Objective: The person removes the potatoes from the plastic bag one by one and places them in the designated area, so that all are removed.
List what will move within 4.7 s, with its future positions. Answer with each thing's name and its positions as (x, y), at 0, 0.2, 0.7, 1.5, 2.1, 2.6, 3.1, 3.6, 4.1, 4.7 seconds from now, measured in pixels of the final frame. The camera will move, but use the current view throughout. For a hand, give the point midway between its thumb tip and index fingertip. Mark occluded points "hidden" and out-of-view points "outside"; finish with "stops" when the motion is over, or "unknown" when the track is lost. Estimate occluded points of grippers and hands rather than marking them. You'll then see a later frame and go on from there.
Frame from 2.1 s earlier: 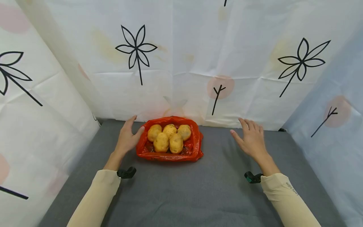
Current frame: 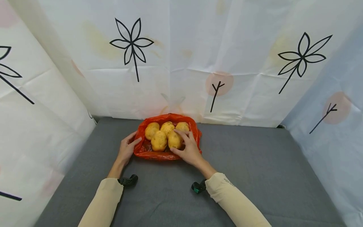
yellow potato: (175, 140) (177, 137) (196, 131) (214, 135) (211, 134) (212, 133) (211, 134) stops
right hand: (171, 140) (174, 136) (195, 130) (212, 130) (208, 130) stops

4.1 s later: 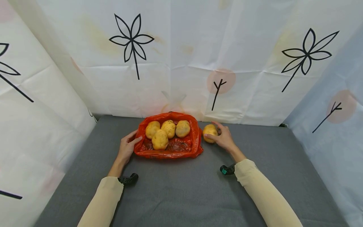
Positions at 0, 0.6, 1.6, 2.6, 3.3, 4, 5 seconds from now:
yellow potato: (160, 139) (160, 139) (160, 139) (160, 139) (160, 141) (165, 138) (194, 132)
right hand: (209, 128) (210, 128) (184, 133) (158, 139) (156, 141) (161, 138) (193, 130)

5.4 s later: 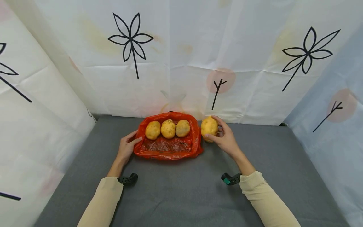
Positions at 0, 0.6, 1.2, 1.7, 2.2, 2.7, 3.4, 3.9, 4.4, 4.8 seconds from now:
yellow potato: (209, 128) (224, 128) (225, 133) stops
right hand: (208, 126) (225, 125) (224, 130) (223, 129) (225, 128) (225, 122) (201, 122) (185, 123) (181, 124) (179, 125)

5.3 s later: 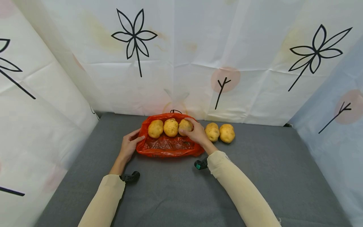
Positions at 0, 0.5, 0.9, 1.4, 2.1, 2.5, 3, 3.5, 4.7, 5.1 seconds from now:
brownish yellow potato: (185, 127) (187, 126) (189, 124) (199, 124) (223, 122) (238, 124) (245, 131) (242, 134) stops
right hand: (181, 124) (182, 124) (185, 123) (197, 123) (222, 122) (237, 122) (244, 129) (241, 132) (244, 127) (240, 124)

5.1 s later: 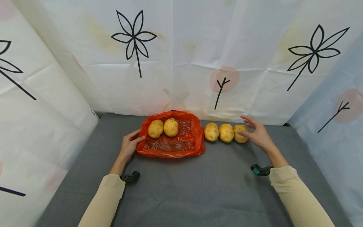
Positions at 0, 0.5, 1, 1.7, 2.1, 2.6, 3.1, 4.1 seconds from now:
right hand: (239, 123) (228, 122) (212, 122) (189, 121) (179, 122) (170, 123) (168, 123) (168, 126)

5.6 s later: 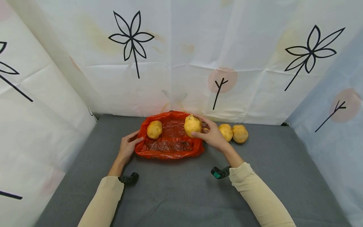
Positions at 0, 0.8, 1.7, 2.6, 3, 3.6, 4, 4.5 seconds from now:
speckled yellow potato: (193, 125) (217, 124) (248, 125) (257, 134) stops
right hand: (191, 124) (216, 122) (249, 122) (257, 129) (255, 131) (257, 130) stops

